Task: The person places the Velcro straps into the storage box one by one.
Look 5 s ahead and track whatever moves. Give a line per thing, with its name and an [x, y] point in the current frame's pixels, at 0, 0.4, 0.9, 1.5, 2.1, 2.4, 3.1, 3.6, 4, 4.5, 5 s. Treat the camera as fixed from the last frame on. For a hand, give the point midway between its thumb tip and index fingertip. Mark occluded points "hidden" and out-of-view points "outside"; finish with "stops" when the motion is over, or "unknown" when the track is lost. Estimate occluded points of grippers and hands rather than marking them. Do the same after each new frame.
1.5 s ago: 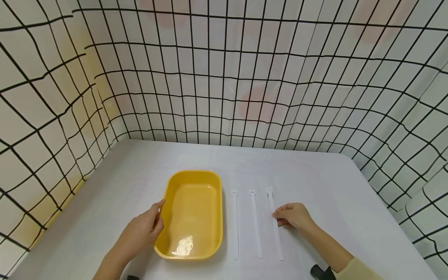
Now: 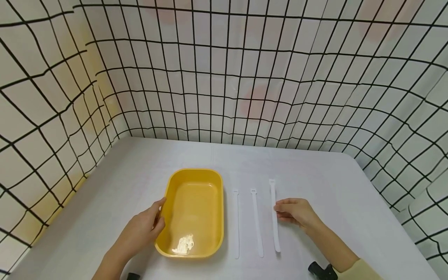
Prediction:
white Velcro strap: [274, 215] [270, 217] [266, 219] [260, 219] [253, 218] [250, 217] [243, 215] [238, 215] [232, 214] [225, 213] [221, 212]
right hand: [277, 206] [272, 207] [268, 208] [265, 208] [258, 207] [255, 207] [248, 204] [242, 204] [237, 204] [229, 203] [225, 202]

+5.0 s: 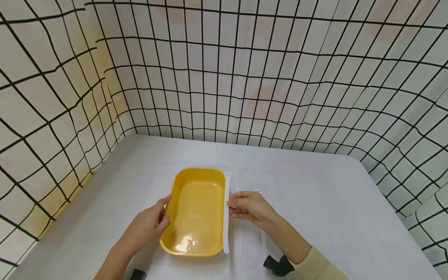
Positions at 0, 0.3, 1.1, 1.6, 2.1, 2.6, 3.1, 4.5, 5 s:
white Velcro strap: [226, 212] [222, 210] [210, 207] [203, 204] [195, 204] [188, 205] [185, 207] [182, 213] [182, 216]
right hand: [231, 202] [226, 200] [216, 196] [208, 192] [202, 192] [194, 194] [191, 196] [186, 202] [187, 207]

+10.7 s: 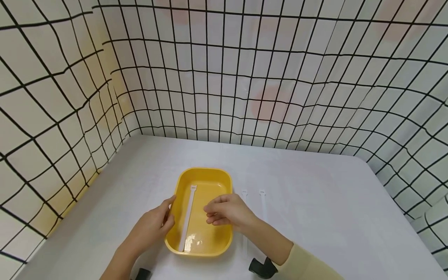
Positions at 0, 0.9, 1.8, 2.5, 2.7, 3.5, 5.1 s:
right hand: [208, 208] [234, 209] [251, 212] [265, 211] [268, 211] [270, 213] [264, 212]

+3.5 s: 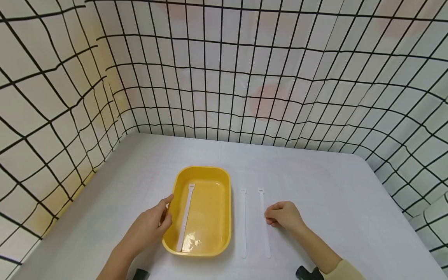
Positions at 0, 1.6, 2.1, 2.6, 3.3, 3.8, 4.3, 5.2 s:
white Velcro strap: [265, 222] [263, 220] [263, 218] [259, 213] [251, 209] [245, 208] [238, 205] [227, 204]
right hand: [269, 213] [263, 211] [264, 210] [261, 206] [255, 203] [249, 200] [244, 198] [234, 199]

